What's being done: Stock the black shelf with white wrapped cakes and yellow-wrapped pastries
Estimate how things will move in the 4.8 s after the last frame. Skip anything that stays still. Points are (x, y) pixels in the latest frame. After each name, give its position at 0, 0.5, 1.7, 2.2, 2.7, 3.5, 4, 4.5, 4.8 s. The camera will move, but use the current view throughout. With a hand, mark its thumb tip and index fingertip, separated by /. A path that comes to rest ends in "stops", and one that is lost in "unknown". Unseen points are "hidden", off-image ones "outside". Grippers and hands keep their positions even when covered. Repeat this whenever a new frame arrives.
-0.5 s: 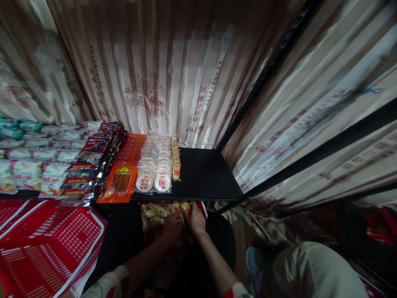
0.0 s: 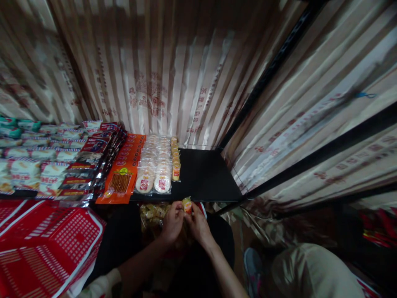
yellow-wrapped pastry: (187, 206) (180, 178) (178, 175) stops
left hand: (181, 211)/(184, 205) (177, 192)/(179, 183) (179, 190)/(180, 181) (180, 189)/(181, 182) (180, 187)/(181, 179) stops
right hand: (187, 213)/(187, 202) (182, 184)/(183, 177) (179, 181)/(180, 174) (187, 169)/(185, 166) (186, 158)/(181, 155) (184, 145)/(177, 145) (182, 141)/(175, 141) (181, 140)/(173, 142) (187, 144)/(179, 143)

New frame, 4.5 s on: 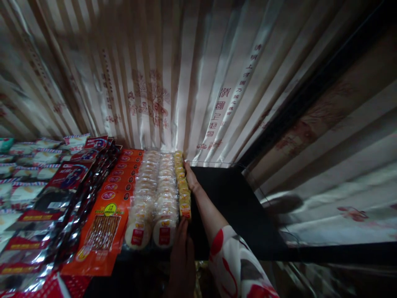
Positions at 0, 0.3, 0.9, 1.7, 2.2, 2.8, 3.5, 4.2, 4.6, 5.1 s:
yellow-wrapped pastry: hidden hidden hidden outside outside (197, 244) (188, 227) (183, 224) stops
left hand: (188, 240)/(187, 222) (188, 239)/(187, 222) outside/(190, 291) outside/(171, 288) outside/(177, 278) (187, 286)/(183, 263) (191, 271)/(193, 245) (191, 261)/(189, 236) (190, 258)/(189, 234) (189, 259)/(188, 232)
right hand: (188, 160)/(178, 161) (196, 166)/(186, 163) (212, 270)/(205, 263) outside outside/(205, 280) (200, 255)/(202, 234) (192, 229)/(191, 212) (190, 209)/(188, 196) (195, 197)/(189, 186) (194, 184)/(186, 176)

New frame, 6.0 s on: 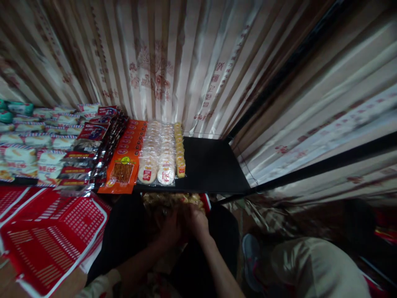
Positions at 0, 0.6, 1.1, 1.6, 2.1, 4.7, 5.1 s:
yellow-wrapped pastry: hidden hidden (197, 188) (200, 154) (209, 149) (184, 132) (184, 132)
left hand: (178, 221)/(182, 210) (179, 226)/(182, 215) (193, 196)/(195, 186) (203, 158)/(204, 153) (203, 152)/(202, 141) (211, 175)/(211, 165) (189, 217)/(189, 207)
right hand: (185, 209)/(185, 210) (185, 217)/(184, 219) (199, 189)/(197, 183) (201, 158)/(201, 154) (210, 151)/(210, 152) (204, 170)/(201, 163) (189, 212)/(182, 204)

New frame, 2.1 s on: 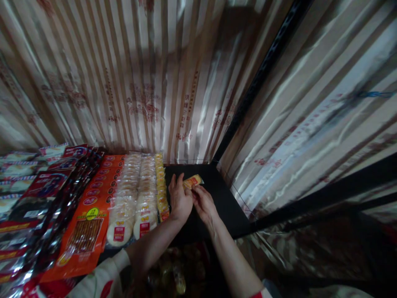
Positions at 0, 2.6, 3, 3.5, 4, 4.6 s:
yellow-wrapped pastry: (193, 182) (167, 160) stops
yellow-wrapped pastry: hidden hidden hidden hidden (177, 261) (166, 274)
left hand: (186, 189)/(183, 176) (199, 218)/(198, 203) (178, 297)/(178, 273) (164, 255)/(169, 249) (164, 280)/(167, 259) (166, 286)/(165, 268)
right hand: (193, 187)/(194, 187) (189, 212)/(186, 202) (178, 281)/(169, 268) (173, 248)/(169, 248) (182, 264)/(177, 254) (179, 275)/(183, 248)

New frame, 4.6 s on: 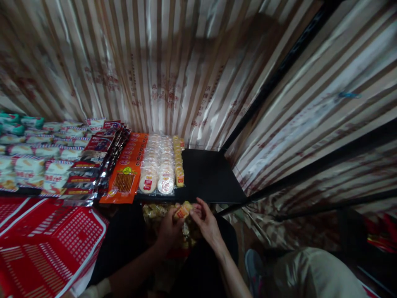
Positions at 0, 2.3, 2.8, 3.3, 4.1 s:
yellow-wrapped pastry: (182, 212) hidden (182, 148) stops

